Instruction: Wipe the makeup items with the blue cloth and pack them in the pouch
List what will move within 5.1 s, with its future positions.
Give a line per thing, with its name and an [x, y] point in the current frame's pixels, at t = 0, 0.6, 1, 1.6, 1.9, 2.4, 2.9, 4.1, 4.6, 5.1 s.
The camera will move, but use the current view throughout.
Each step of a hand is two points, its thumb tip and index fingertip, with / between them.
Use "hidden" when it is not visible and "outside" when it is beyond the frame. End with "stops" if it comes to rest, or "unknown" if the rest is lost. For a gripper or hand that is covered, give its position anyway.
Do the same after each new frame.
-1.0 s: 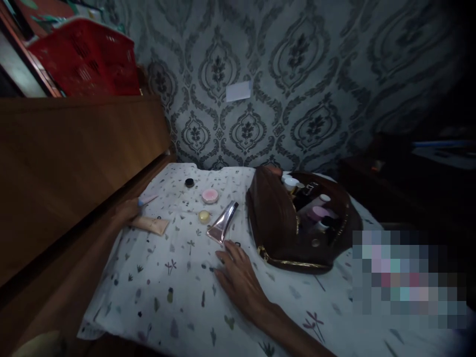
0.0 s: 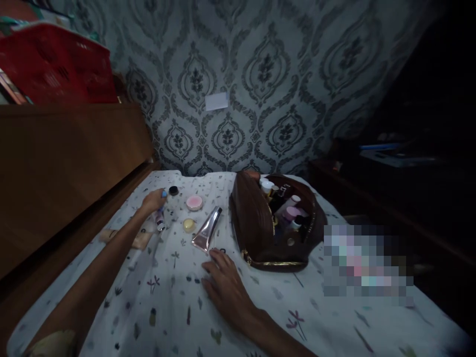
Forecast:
blue cloth: [157, 203] [176, 194] [173, 206] [186, 253] [195, 262] [199, 266] [206, 260] [211, 255] [208, 272] [212, 262]
small black jar: [173, 190] [174, 200] [174, 208] [189, 238] [203, 266] [207, 270] [215, 262] [216, 257] [212, 264] [214, 260]

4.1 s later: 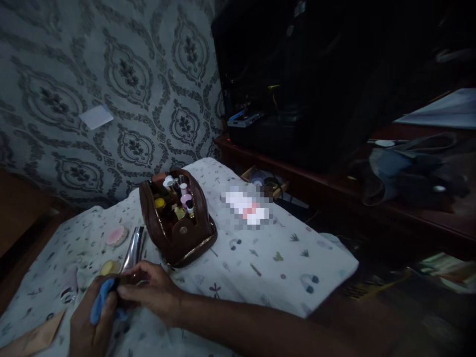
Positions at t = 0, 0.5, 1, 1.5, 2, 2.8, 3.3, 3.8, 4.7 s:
blue cloth: [103, 299] [112, 318] [106, 307] [101, 308] [93, 274] [114, 241] [124, 225] [120, 228] [110, 276]
small black jar: [122, 293] [130, 298] [124, 295] [120, 295] [116, 280] [131, 282] [136, 304] [134, 302] [134, 288]
left hand: [113, 290]/[118, 278] [119, 308]/[123, 288] [117, 302]/[119, 283] [113, 300]/[118, 284] [99, 258]/[112, 254] [124, 229]/[143, 213] [127, 233]/[141, 212] [125, 230]/[142, 209] [116, 247]/[130, 225]
right hand: [111, 296]/[124, 278] [127, 265]/[122, 303] [124, 262]/[119, 301] [123, 270]/[118, 305] [109, 301]/[117, 269] [107, 313]/[122, 278] [121, 331]/[128, 296] [119, 335]/[127, 289] [122, 310]/[122, 282]

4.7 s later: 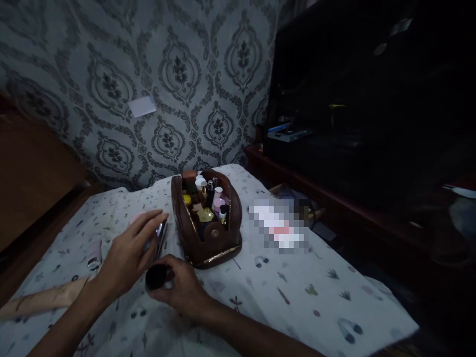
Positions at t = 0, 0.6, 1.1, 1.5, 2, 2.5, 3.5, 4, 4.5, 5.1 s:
blue cloth: [141, 260] [129, 292] [139, 307] [133, 310] [139, 297] [151, 216] hidden hidden hidden hidden
small black jar: [158, 278] [141, 288] [152, 277] [146, 281] [156, 271] [211, 196] hidden hidden [194, 210] hidden
left hand: [154, 235]/[168, 217] [136, 277]/[139, 262] [145, 294]/[144, 275] [130, 280]/[143, 278] [139, 259]/[146, 283] [167, 229]/[191, 214] [172, 230]/[187, 216] [171, 232]/[189, 213] [172, 233]/[189, 214] [171, 240]/[181, 218]
right hand: [147, 296]/[148, 269] [131, 313]/[143, 274] [138, 300]/[143, 262] [142, 296]/[134, 270] [150, 279]/[152, 257] [204, 206]/[207, 190] [186, 213]/[182, 214] [193, 206]/[188, 207] [232, 237]/[213, 245] [213, 232]/[199, 229]

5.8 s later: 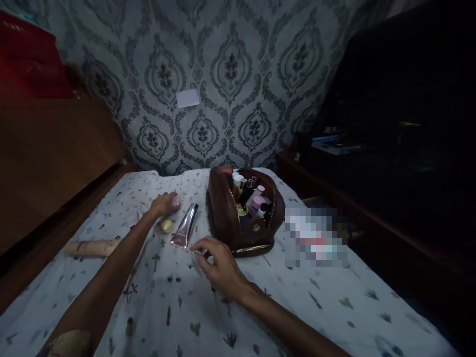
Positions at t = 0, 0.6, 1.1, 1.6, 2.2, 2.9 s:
blue cloth: [169, 216] [166, 247] [159, 257] [166, 262] [162, 264] [171, 267]
round jar with pink lid: [176, 201] [178, 238] [189, 247] [184, 265] [184, 267] [186, 269]
left hand: [179, 207]/[176, 196] [183, 250]/[182, 223] [163, 257]/[167, 246] [171, 253]/[177, 251] [166, 250]/[170, 249] [174, 264]/[181, 258]
right hand: [199, 255]/[190, 254] [183, 246]/[183, 228] [176, 265]/[185, 231] [170, 287]/[174, 247] [169, 292]/[171, 253] [178, 279]/[182, 266]

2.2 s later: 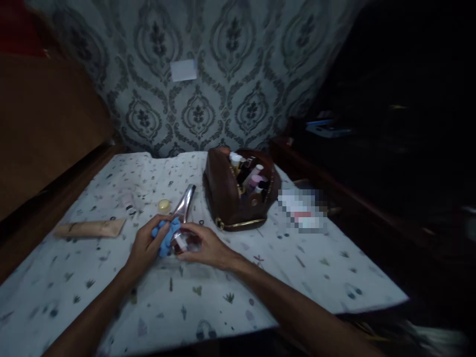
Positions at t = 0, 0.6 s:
left hand: [169, 224]/[171, 224] [176, 236]/[183, 231]
right hand: [173, 260]/[172, 227] [181, 250]/[183, 239]

